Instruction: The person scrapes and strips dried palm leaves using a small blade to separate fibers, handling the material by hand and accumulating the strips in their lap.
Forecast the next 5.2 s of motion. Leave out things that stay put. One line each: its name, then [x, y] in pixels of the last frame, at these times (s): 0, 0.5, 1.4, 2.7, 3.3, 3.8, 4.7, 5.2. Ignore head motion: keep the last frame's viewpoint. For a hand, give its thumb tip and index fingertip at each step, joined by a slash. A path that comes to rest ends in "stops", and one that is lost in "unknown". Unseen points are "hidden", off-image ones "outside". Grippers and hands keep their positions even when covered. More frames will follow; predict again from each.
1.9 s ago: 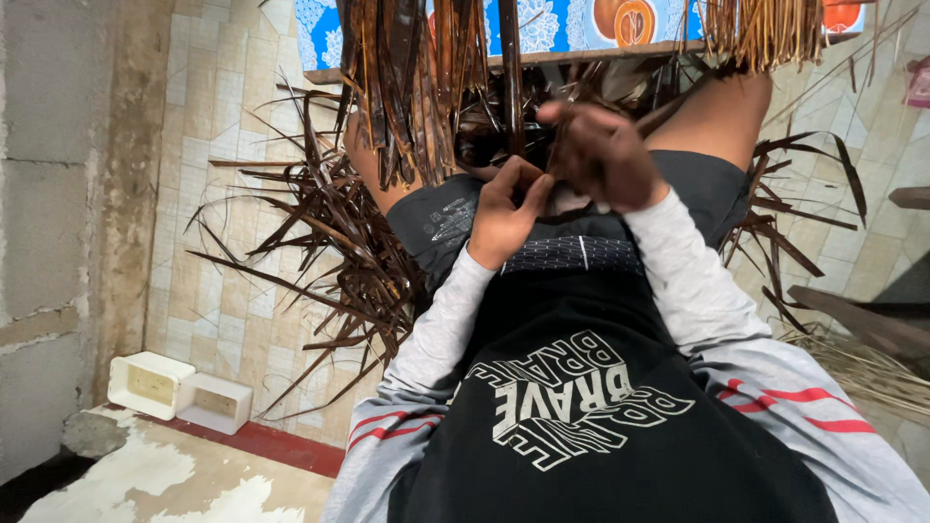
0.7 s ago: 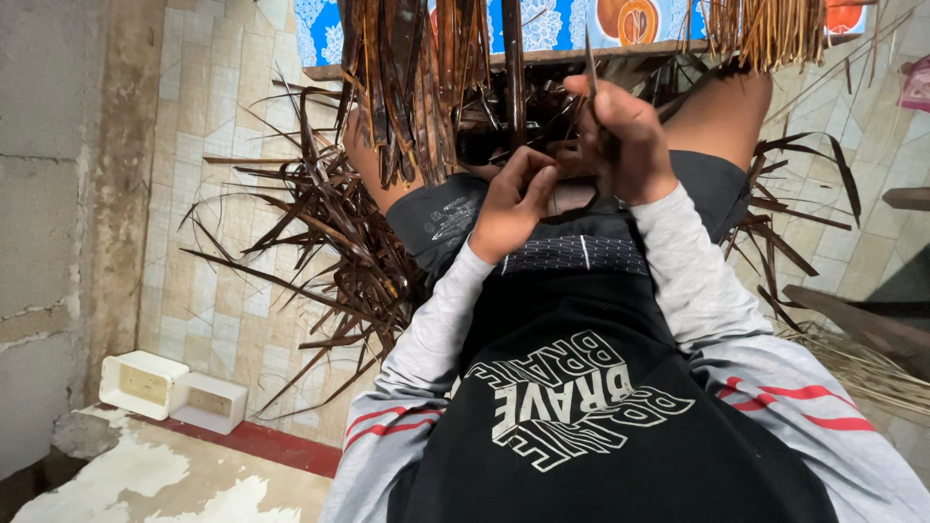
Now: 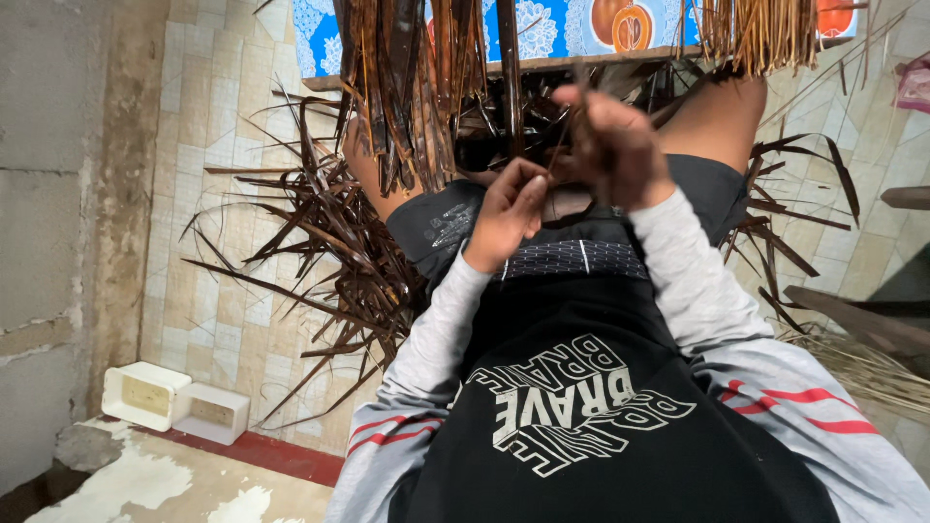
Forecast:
small knife with pale handle: [584, 109] [622, 70] [579, 103] [603, 114] [580, 118] [611, 49] [575, 172] [670, 20]
thin palm leaf midrib: [557, 154] [571, 165] [551, 171] [551, 160] [545, 174] [562, 163] [557, 135] outside
long dark brown palm leaf: [510, 76] [510, 76] [510, 76] [510, 76] [510, 76] [510, 76] [510, 76] [496, 56]
left hand: [542, 178]/[547, 185] [546, 202]/[555, 197] [535, 204]/[545, 202] [533, 196]/[543, 200] [532, 191]/[545, 193] [535, 197]/[533, 210] [536, 174]/[550, 192] [539, 173]/[500, 127]
right hand: [593, 108]/[561, 95] [631, 68]/[597, 46] [588, 106]/[559, 92] [601, 79]/[574, 64] [577, 97]/[557, 88] [614, 43]/[580, 44] [562, 150]/[541, 140] outside/[646, 5]

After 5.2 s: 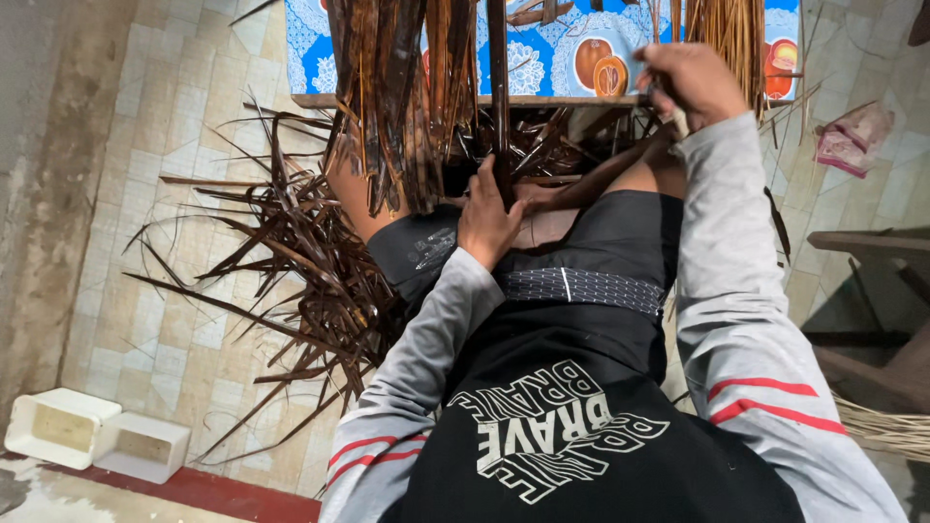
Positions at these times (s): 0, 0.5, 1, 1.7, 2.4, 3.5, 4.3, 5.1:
small knife with pale handle: [651, 73] [618, 110] [549, 173] [557, 149] [618, 131] [674, 162] [556, 185] [549, 191]
long dark brown palm leaf: [498, 90] [511, 103] [510, 110] [535, 104] [597, 95] [631, 122] [534, 107] [544, 118]
narrow brown palm leaf: hidden hidden hidden [508, 95] [480, 77] hidden [499, 95] [499, 95]
left hand: [526, 200]/[492, 156] [518, 179]/[506, 165] [521, 173]/[512, 160] [531, 178]/[519, 162] [490, 127]/[472, 101] [493, 118]/[477, 96] [525, 159]/[526, 153] [522, 172]/[525, 187]
right hand: [647, 49]/[630, 58] [613, 98]/[634, 61] [537, 155]/[528, 153] [538, 158]/[541, 157] [594, 131]/[596, 142] [634, 178]/[637, 164] [567, 164]/[533, 167] [547, 183]/[531, 162]

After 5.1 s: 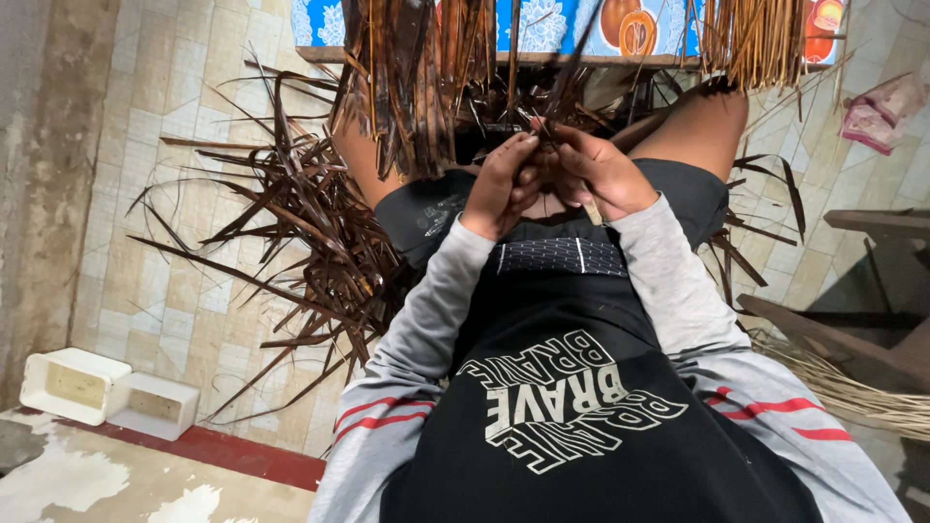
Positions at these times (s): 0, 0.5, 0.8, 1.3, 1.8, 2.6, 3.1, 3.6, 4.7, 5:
small knife with pale handle: [564, 157] [573, 147] [592, 125] [569, 156] [567, 135] [598, 116] [574, 131] [583, 106] [554, 154] [579, 119]
long dark brown palm leaf: [571, 65] [565, 61] [590, 57] [550, 94] [557, 102] [560, 158] [558, 159] [564, 128] [594, 86] [601, 76]
flat dark palm leaf strip: hidden hidden hidden hidden hidden [585, 98] [544, 114] [565, 70] [491, 56] [491, 56]
left hand: [536, 136]/[538, 153] [535, 160]/[529, 182] [543, 178]/[547, 195] [533, 129]/[559, 149] [554, 160]/[559, 157] [548, 187]/[541, 199] [544, 137]/[548, 134] [543, 168]/[546, 165] [548, 163]/[558, 160] [556, 168]/[557, 165]
right hand: [561, 149]/[546, 125] [561, 138]/[545, 100] [590, 110]/[586, 84] [563, 142]/[548, 110] [567, 128]/[547, 103] [591, 85]/[580, 49] [552, 144]/[554, 151] [582, 118]/[586, 102] [558, 165]/[543, 129] [579, 125]/[561, 118]

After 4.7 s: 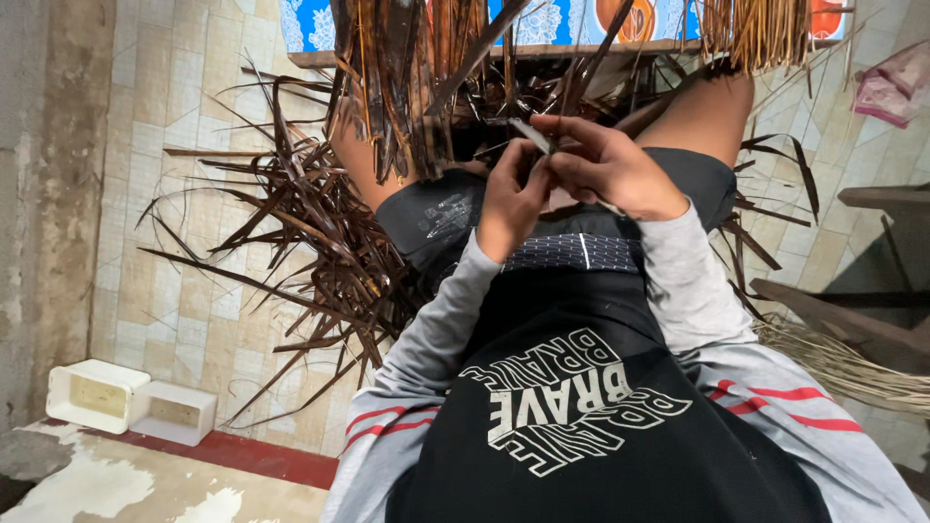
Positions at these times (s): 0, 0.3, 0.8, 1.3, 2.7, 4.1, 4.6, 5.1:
small knife with pale handle: [549, 148] [573, 110] [609, 105] [578, 89] [644, 77] [541, 146] [538, 144] [543, 135]
long dark brown palm leaf: [587, 76] [593, 65] [594, 80] [598, 54] [587, 90] [591, 84] [594, 86] [600, 84]
left hand: [545, 156]/[555, 153] [552, 162]/[554, 158] [544, 178]/[548, 172] [558, 139]/[564, 106] [532, 178]/[535, 176] [526, 154]/[530, 130] [530, 152]/[531, 157] [536, 156]/[531, 155]
right hand: [553, 159]/[536, 123] [573, 116]/[554, 111] [607, 94]/[587, 69] [578, 104]/[561, 81] [647, 58]/[633, 36] [545, 159]/[532, 116] [544, 157]/[523, 124] [547, 149]/[524, 130]

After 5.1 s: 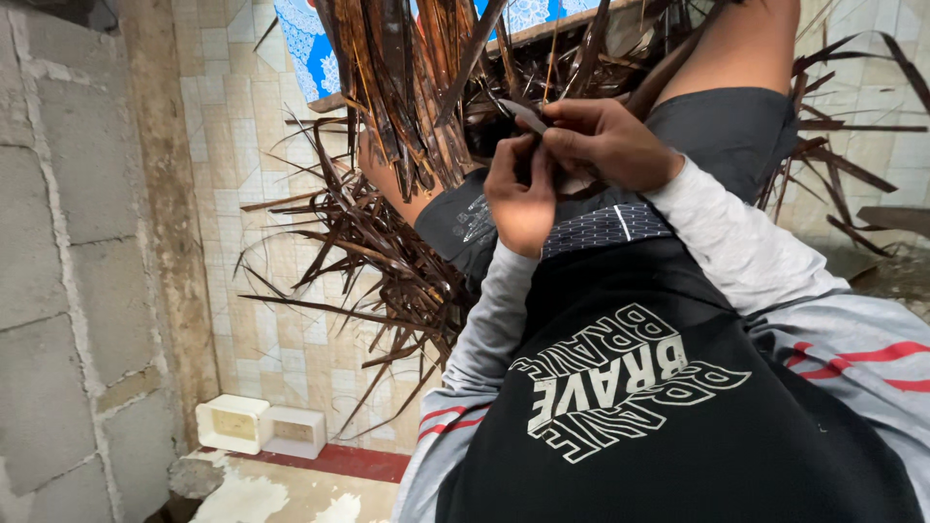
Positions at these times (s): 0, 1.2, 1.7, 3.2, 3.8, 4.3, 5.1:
small knife with pale handle: [539, 125] [578, 73] [579, 71] [641, 26] [635, 30] [629, 46] [550, 114]
long dark brown palm leaf: [589, 58] [605, 27] [603, 28] [592, 80] [585, 86] [590, 80] [599, 52]
left hand: [541, 145]/[537, 146] [565, 133]/[571, 136] [567, 133]/[570, 148] [563, 175]/[560, 184] [544, 166]/[550, 173] [560, 160]/[568, 168] [532, 120]/[517, 113]
right hand: [545, 138]/[520, 125] [587, 83]/[554, 78] [586, 79]/[552, 73] [640, 3]/[607, 1] [632, 29]/[598, 10] [630, 35]/[590, 19] [558, 130]/[552, 136]

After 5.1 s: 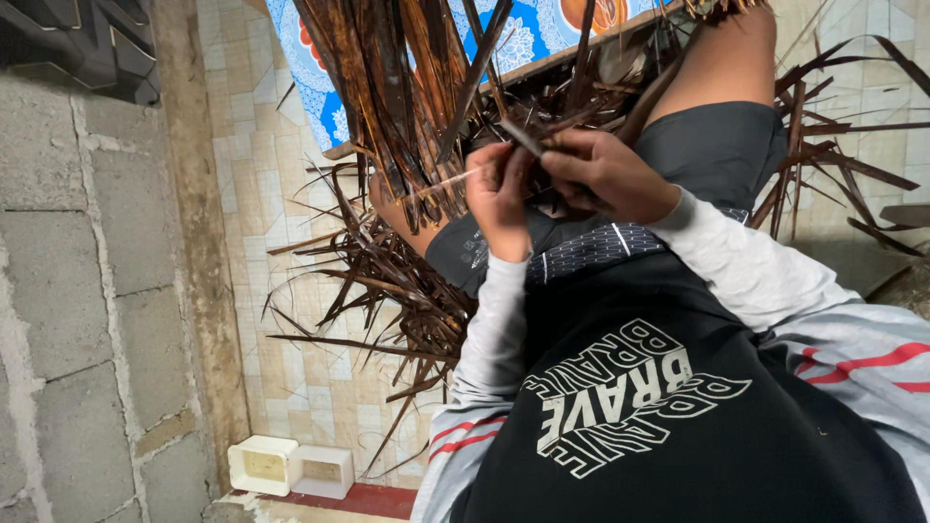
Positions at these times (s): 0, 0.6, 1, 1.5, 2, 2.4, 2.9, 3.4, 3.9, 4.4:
small knife with pale handle: [535, 147] [553, 115] [553, 136] [556, 142] [552, 139] [537, 145] [524, 166] [604, 100] [591, 102] [590, 99]
long dark brown palm leaf: [575, 87] [527, 142] [517, 164] [521, 164] [547, 128] [552, 116] [548, 116] [550, 127] [541, 132] [543, 132]
left hand: [522, 153]/[508, 147] [634, 426]/[644, 416] [587, 442]/[659, 425] [555, 336]/[570, 251] [530, 163]/[543, 155] [538, 170]/[546, 162] [526, 175]/[537, 177] [542, 192]/[558, 187] [531, 186]/[550, 201] [525, 192]/[535, 209]
right hand: [543, 160]/[539, 165] [555, 122]/[537, 120] [554, 138]/[538, 134] [552, 138]/[531, 133] [555, 147]/[530, 127] [546, 158]/[562, 165] [532, 179]/[511, 158] [594, 87]/[600, 81] [570, 101]/[548, 81] [572, 98]/[542, 82]

